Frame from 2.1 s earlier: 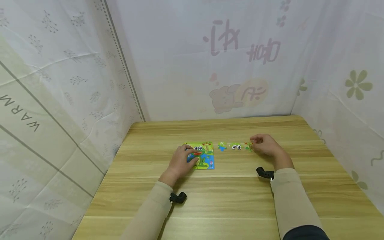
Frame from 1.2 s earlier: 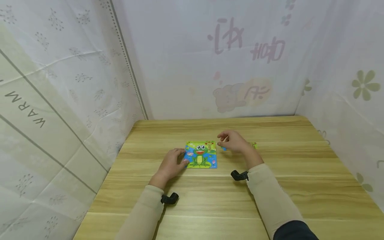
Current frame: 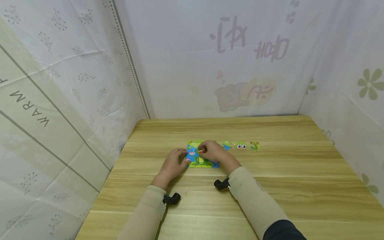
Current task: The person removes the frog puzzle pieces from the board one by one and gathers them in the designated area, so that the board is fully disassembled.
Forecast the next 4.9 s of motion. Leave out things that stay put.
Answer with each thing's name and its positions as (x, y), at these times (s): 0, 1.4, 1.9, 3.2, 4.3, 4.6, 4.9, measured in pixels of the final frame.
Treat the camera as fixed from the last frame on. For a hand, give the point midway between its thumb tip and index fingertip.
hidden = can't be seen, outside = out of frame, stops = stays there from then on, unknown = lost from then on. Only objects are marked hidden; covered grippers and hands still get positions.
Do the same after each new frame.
blue puzzle piece with pink lotus: (193, 153) (193, 153) (192, 153) (193, 152) (205, 149) (212, 150) (216, 152)
right hand: (194, 153) (193, 152) (193, 152) (194, 151) (206, 148) (213, 150) (218, 151)

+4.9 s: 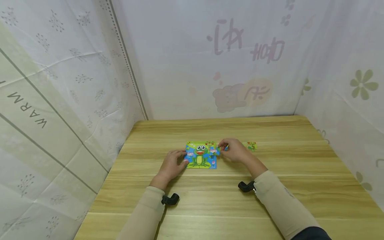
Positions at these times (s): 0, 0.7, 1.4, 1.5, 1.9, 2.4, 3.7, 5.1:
blue puzzle piece with pink lotus: (214, 151) (224, 155) (226, 158) (226, 158) (226, 157) (226, 157) (225, 156) hidden
right hand: (216, 151) (225, 154) (227, 157) (227, 157) (227, 157) (226, 157) (225, 154) (200, 154)

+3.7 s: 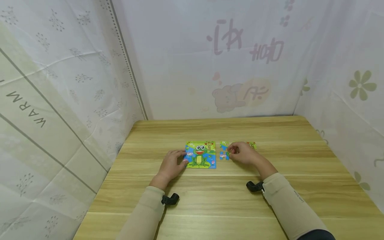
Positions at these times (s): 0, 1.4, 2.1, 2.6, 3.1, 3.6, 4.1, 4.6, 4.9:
frog mouth puzzle piece: (200, 154) (200, 154) (200, 154) (200, 153) (200, 153) (201, 152) (201, 152) (206, 151) (212, 151)
right hand: (225, 155) (200, 154) (198, 155) (199, 154) (200, 152) (200, 152) (200, 151) (205, 149) (211, 150)

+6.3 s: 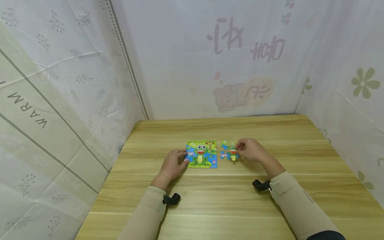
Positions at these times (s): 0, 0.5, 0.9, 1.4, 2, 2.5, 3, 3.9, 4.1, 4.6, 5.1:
right hand: (233, 153) (239, 153) (241, 154) (241, 153) (241, 154) (241, 154) (241, 154) (233, 152) (228, 151) (215, 153) (208, 154)

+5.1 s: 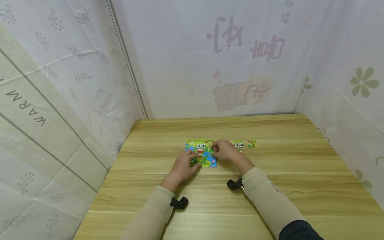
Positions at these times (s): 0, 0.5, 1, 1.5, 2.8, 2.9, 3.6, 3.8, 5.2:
blue puzzle piece with green lily pads: (210, 153) (210, 153) (209, 152) (209, 152) (209, 153) (210, 153) (219, 152) (223, 152) (243, 153)
left hand: (197, 162) (200, 164) (201, 163) (202, 163) (202, 163) (202, 163) (202, 163) (201, 163) (188, 162)
right hand: (207, 153) (207, 153) (208, 152) (207, 149) (209, 148) (209, 148) (218, 147) (222, 148) (243, 148)

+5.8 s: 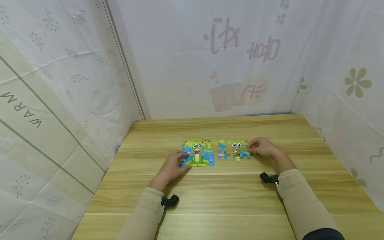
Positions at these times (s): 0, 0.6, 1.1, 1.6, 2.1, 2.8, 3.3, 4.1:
blue puzzle piece with green lily pads: (244, 154) (248, 155) (252, 155) stops
right hand: (245, 151) (249, 151) (253, 152) (253, 151) (245, 149) (208, 152) (190, 158) (188, 158)

